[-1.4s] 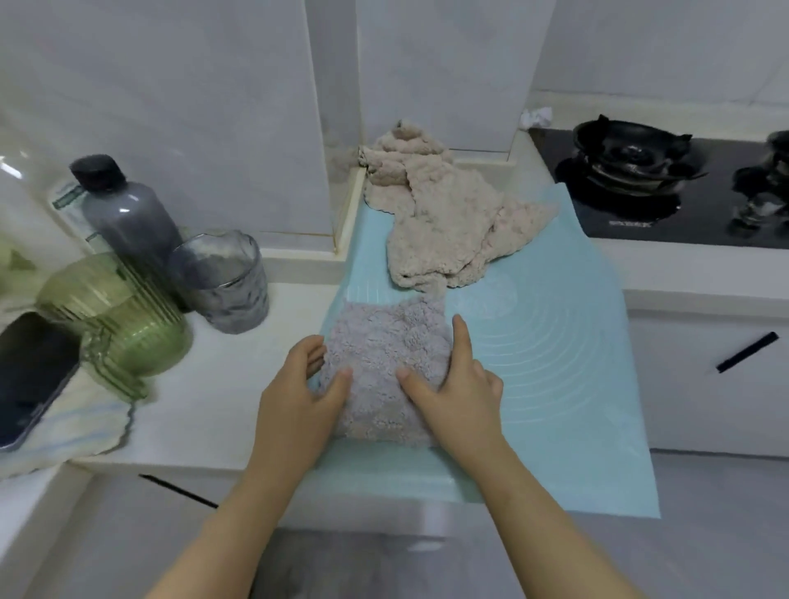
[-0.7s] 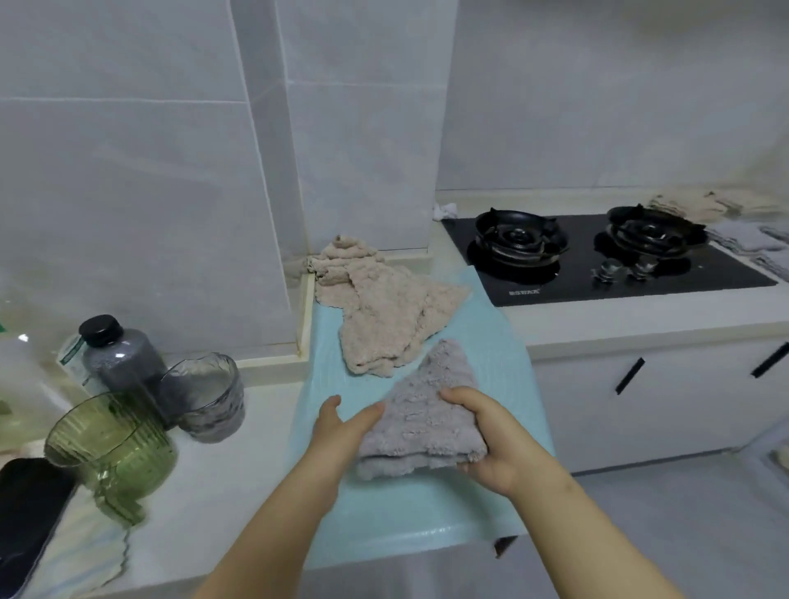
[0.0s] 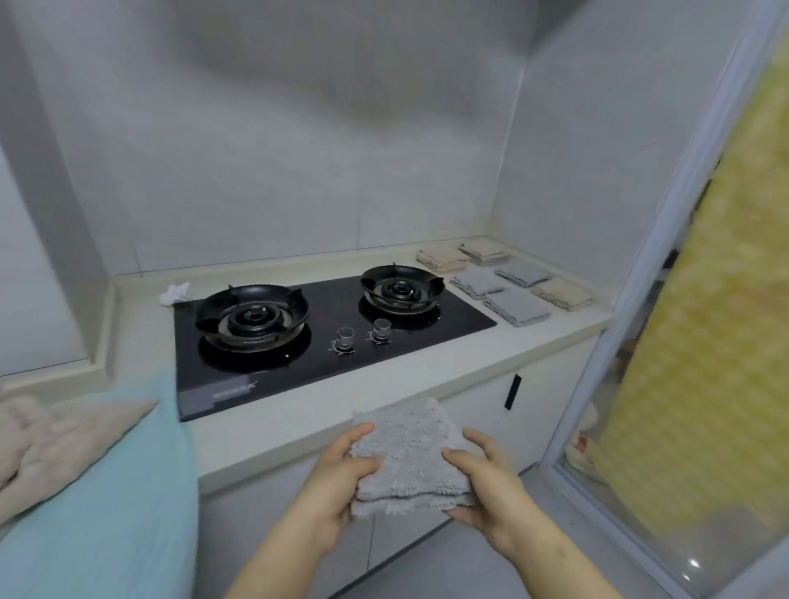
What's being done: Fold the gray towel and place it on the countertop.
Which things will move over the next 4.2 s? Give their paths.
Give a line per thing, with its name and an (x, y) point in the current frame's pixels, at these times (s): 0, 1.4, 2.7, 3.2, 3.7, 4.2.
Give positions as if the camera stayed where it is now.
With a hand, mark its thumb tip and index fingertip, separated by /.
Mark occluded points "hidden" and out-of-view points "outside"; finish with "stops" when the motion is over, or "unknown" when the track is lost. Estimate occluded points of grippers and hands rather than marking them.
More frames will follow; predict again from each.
gray towel: (409, 457) (509, 262) (525, 266) stops
left hand: (379, 460)/(382, 425) (500, 261)/(498, 250) (523, 270)/(514, 259) (530, 276)/(511, 263) stops
right hand: (441, 451)/(449, 429) (521, 261)/(520, 254) (531, 256)/(524, 246) (527, 266)/(522, 261) stops

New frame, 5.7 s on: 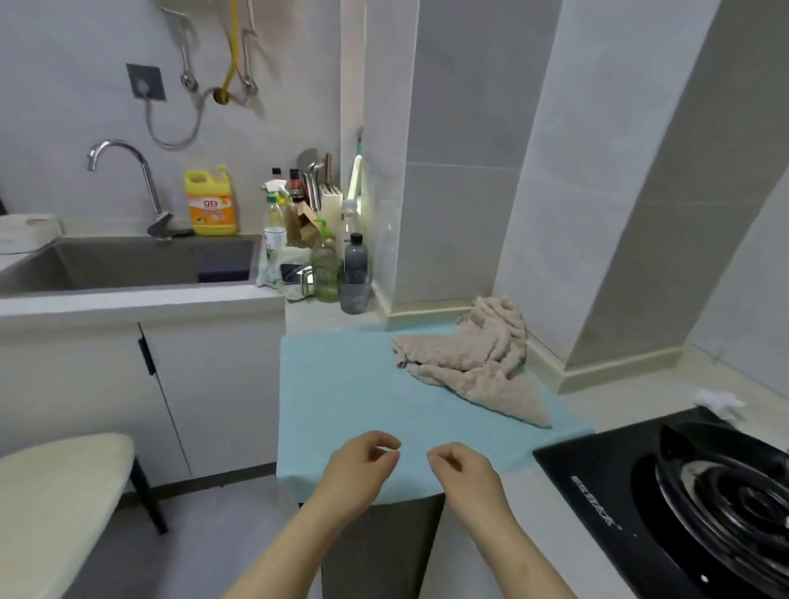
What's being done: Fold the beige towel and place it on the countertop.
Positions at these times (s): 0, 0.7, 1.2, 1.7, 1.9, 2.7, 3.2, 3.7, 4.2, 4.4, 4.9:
beige towel: (449, 351) (428, 323) (377, 315) (364, 350) (354, 351) (350, 362) (351, 364) (348, 363) (345, 359) (347, 359) (360, 377)
left hand: (396, 447)/(406, 441) (383, 337)/(390, 329) (370, 342)/(383, 337) (371, 351)/(377, 345) (360, 348)/(370, 344) (360, 353)/(379, 347) (363, 343)/(381, 340) (360, 336)/(371, 342) (354, 333)/(368, 337) (354, 334)/(369, 337) (357, 343)/(368, 340)
right hand: (434, 452)/(423, 454) (409, 349)/(426, 339) (380, 343)/(369, 337) (358, 364)/(348, 375) (347, 374)/(330, 375) (342, 371)/(352, 369) (348, 340)/(375, 347) (355, 350)/(365, 352) (354, 354)/(355, 354) (344, 374)/(335, 382) (385, 369)/(399, 379)

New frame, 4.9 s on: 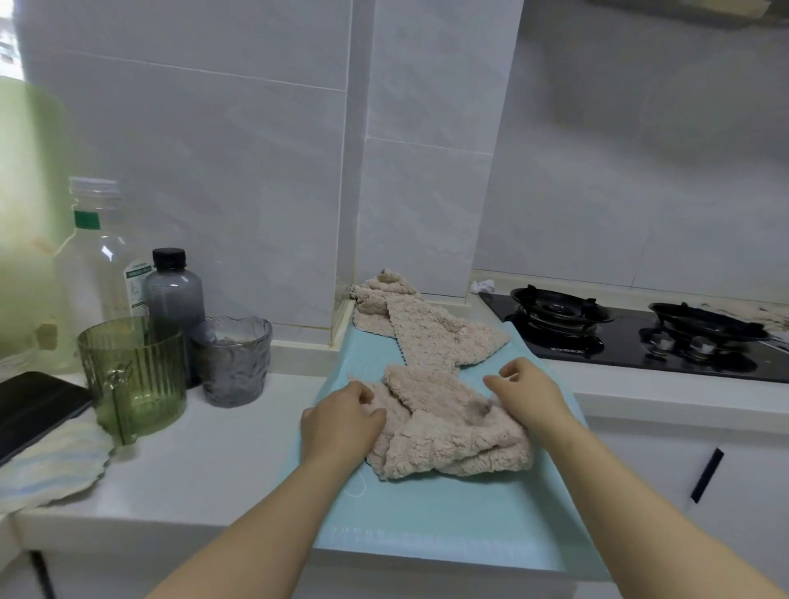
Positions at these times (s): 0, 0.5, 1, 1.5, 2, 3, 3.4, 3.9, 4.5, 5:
beige towel: (444, 426) (426, 434) (438, 404) (434, 414) (436, 416) (443, 469) (442, 531) (454, 511) (427, 447) (418, 455)
left hand: (378, 402)/(371, 391) (366, 405)/(375, 381) (350, 352)/(363, 340) (390, 409)/(384, 397) (371, 437)/(384, 396) (304, 485)/(314, 491) (273, 509)/(293, 499) (298, 433)/(309, 438) (320, 367)/(320, 386) (329, 385)/(336, 391)
right hand: (486, 376)/(495, 375) (452, 397)/(424, 396) (516, 370)/(510, 367) (485, 423)/(478, 415) (496, 429)/(497, 418) (571, 528)/(584, 545) (612, 584)/outside (619, 487)/(614, 483) (521, 399)/(518, 404) (499, 407)/(489, 396)

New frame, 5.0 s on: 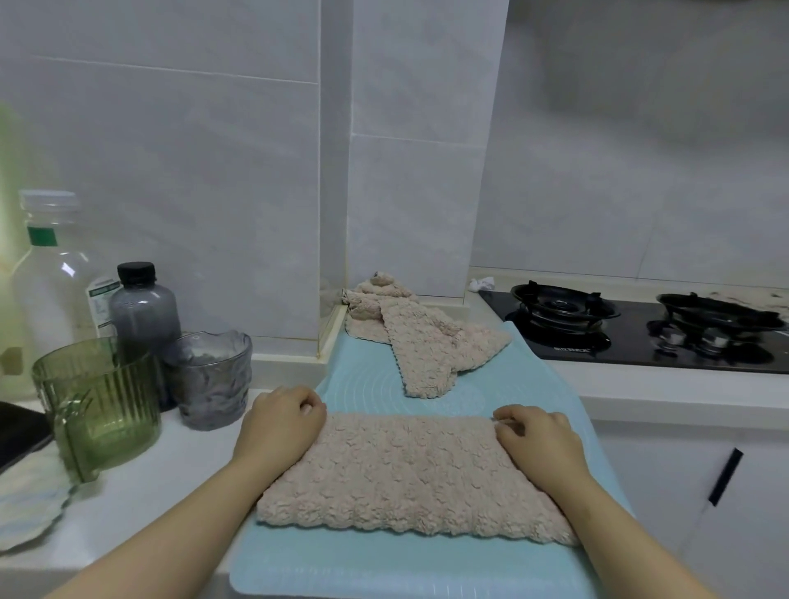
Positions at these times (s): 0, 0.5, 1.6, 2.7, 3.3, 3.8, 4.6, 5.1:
beige towel: (414, 474) (417, 468) (436, 436) (437, 441) (436, 442) (411, 434) (378, 433) (374, 433)
left hand: (317, 401)/(325, 407) (336, 402)/(322, 407) (325, 428)/(322, 422) (323, 439)/(330, 435) (404, 528)/(425, 471) (346, 407)/(347, 376) (341, 406)/(355, 411) (323, 417)/(329, 440)
right hand: (500, 418)/(490, 406) (501, 421)/(502, 423) (559, 457)/(560, 435) (569, 462)/(569, 449) (539, 448)/(560, 462) (474, 361)/(491, 334) (395, 449)/(424, 397) (426, 452)/(409, 411)

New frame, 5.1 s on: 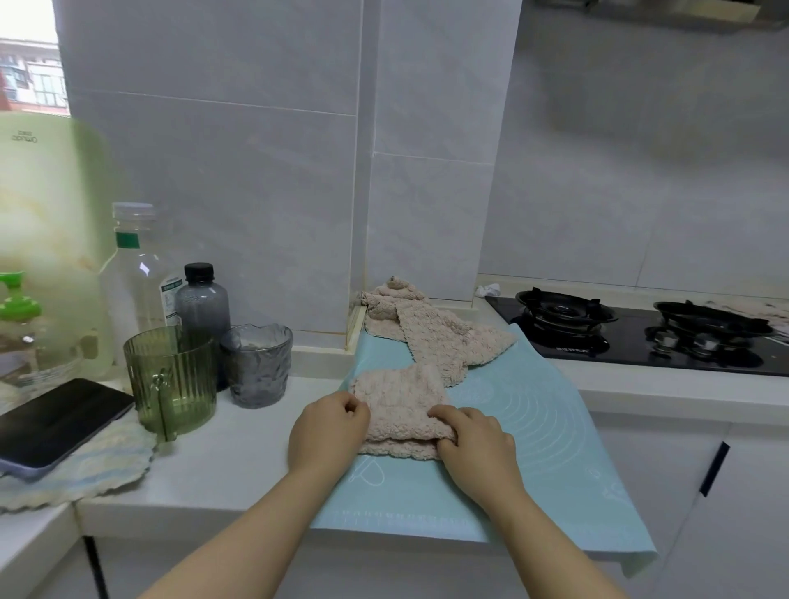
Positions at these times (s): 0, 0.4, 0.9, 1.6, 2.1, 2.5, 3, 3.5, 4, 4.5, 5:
beige towel: (399, 411) (398, 410) (400, 409) (398, 417) (397, 410) (396, 408) (414, 399) (405, 408) (407, 413) (405, 386) (482, 375)
left hand: (357, 397)/(361, 417) (366, 392)/(364, 394) (336, 368)/(352, 356) (368, 393)/(368, 374) (373, 404)/(376, 393) (366, 402)/(383, 395) (386, 377)/(361, 334) (386, 407)/(385, 379) (394, 411)/(388, 375) (391, 416)/(383, 379) (458, 392)/(452, 368)
right hand: (445, 428)/(428, 394) (421, 417)/(419, 402) (466, 387)/(451, 383) (419, 395)/(434, 382) (416, 407)/(445, 407) (424, 414)/(421, 409) (454, 389)/(470, 353) (430, 404)/(421, 398) (437, 406)/(431, 392) (430, 412)/(424, 395) (509, 402)/(503, 385)

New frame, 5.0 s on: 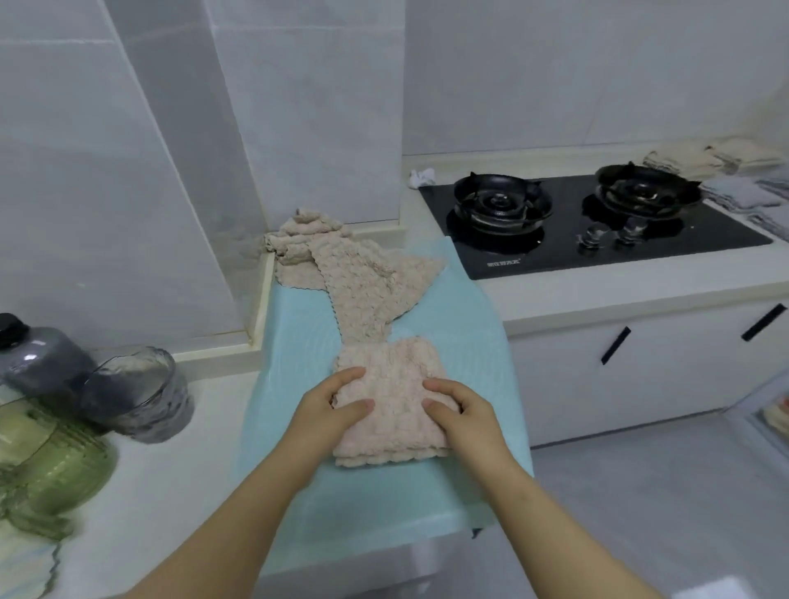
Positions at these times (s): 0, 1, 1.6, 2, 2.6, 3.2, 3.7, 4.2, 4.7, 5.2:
beige towel: (390, 401) outside outside outside (775, 176) (774, 171) outside hidden hidden hidden
left hand: (373, 398)/(367, 366) outside outside/(780, 165) (753, 171)/(743, 162) (728, 191)/(721, 180) (730, 182)/(711, 167) (748, 165)/(736, 164) (727, 231)/(724, 224) (681, 356)/(673, 344) (456, 372)/(452, 357)
right hand: (424, 400)/(419, 382) outside outside outside/(783, 162) (765, 193)/(761, 184) (763, 186)/(751, 178) (760, 166)/(741, 163) (733, 229)/(739, 229) (671, 328)/(668, 335) (448, 335)/(432, 336)

